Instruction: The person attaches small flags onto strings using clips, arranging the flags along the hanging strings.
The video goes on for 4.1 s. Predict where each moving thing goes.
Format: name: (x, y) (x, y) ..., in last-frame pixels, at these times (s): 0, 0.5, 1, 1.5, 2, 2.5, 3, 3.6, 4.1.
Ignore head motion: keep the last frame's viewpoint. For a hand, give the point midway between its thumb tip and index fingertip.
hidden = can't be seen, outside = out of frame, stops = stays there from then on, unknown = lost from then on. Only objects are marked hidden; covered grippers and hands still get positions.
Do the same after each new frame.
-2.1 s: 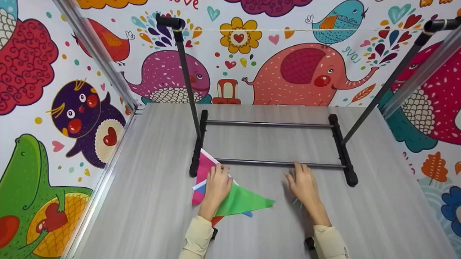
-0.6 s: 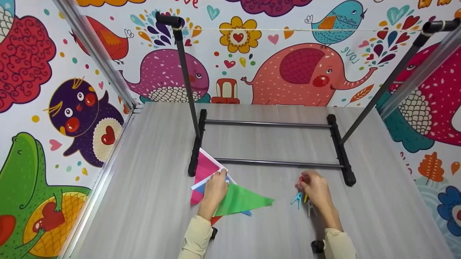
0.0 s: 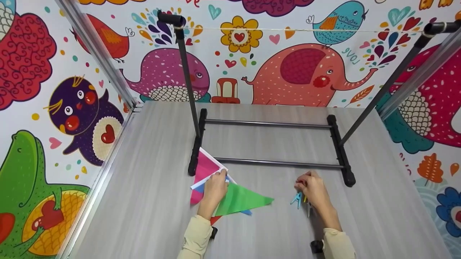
red clothespin: (300, 181) (299, 179) (299, 179) (300, 178) (304, 177) (307, 178) (308, 179) (309, 176) (315, 170)
right hand: (296, 186) (298, 183) (302, 186) (303, 181) (302, 182) (305, 182) (304, 184) (310, 180) (316, 175)

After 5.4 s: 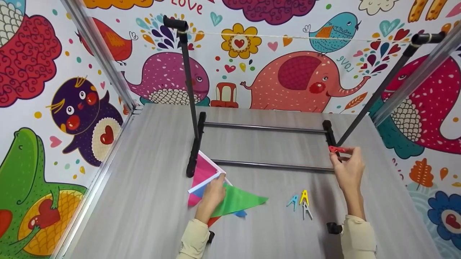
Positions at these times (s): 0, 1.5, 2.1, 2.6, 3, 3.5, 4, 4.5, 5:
red clothespin: (337, 150) (337, 131) (349, 126) (357, 123) (361, 118) (366, 104) (371, 91) (382, 73) (383, 63)
left hand: (225, 185) (223, 184) (227, 192) (229, 193) (228, 192) stops
right hand: (338, 155) (340, 134) (352, 128) (359, 126) (364, 121) (370, 107) (377, 91) (390, 70) (392, 61)

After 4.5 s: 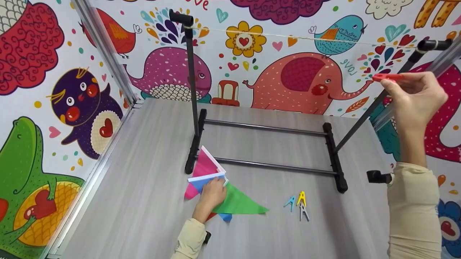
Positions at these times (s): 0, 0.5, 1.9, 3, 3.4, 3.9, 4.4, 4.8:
green triangular flag: (236, 202) (236, 202) (255, 151) (308, 114) (318, 101) (327, 89) (342, 75) (346, 71)
red clothespin: (387, 78) (389, 68) (393, 60) (391, 49) stops
left hand: (223, 191) (223, 190) (258, 135) (301, 92) (319, 87) (327, 69) (342, 60) (349, 55)
right hand: (395, 76) (398, 67) (407, 56) (406, 45) (407, 42) (407, 40) (406, 41) (403, 40)

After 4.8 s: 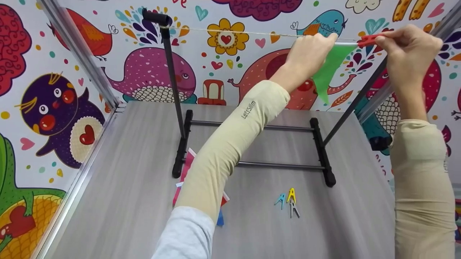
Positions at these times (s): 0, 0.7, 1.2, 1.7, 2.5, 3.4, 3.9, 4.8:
green triangular flag: (328, 67) (331, 63) (331, 65) (330, 64) (333, 62) (336, 65) (334, 64) (336, 54)
red clothespin: (370, 40) (366, 40) (363, 42) (363, 41) (367, 38) (366, 38) (365, 43) (363, 47)
left hand: (331, 51) (335, 47) (334, 47) (336, 44) (342, 45) (333, 48) (311, 60) (261, 128)
right hand: (382, 35) (377, 34) (370, 34) (371, 35) (373, 34) (369, 37) (370, 43) (350, 68)

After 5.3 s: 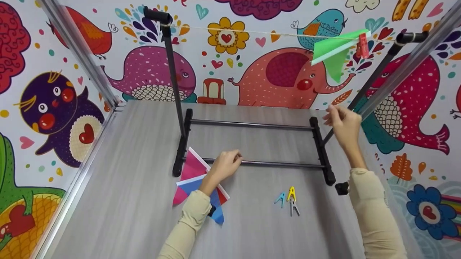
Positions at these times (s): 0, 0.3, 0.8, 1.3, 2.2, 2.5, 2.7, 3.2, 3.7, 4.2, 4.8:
yellow clothespin: (292, 194) (292, 194) (292, 194) (292, 194) (292, 194) (291, 193) (289, 193) (286, 193) (286, 192) (286, 189) (283, 188)
blue triangular flag: (203, 196) (203, 196) (203, 196) (203, 196) (203, 196) (210, 199) (211, 199) (212, 198) (214, 197) stops
left hand: (242, 161) (232, 169) (224, 177) (223, 182) (218, 184) (217, 183) (212, 181) (207, 181) stops
right hand: (328, 111) (315, 132) (299, 156) (293, 172) (293, 190) (292, 191) (292, 191) (291, 191) (292, 190) (287, 194) (285, 192)

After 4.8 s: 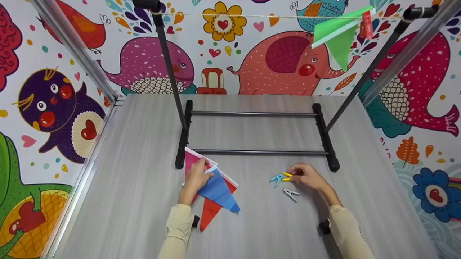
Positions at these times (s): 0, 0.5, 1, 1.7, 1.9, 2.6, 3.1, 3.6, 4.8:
yellow clothespin: (286, 176) (289, 174) (296, 169) (300, 171) stops
right hand: (288, 180) (287, 180) (294, 170) (298, 176) (296, 176) (297, 176) (298, 170) stops

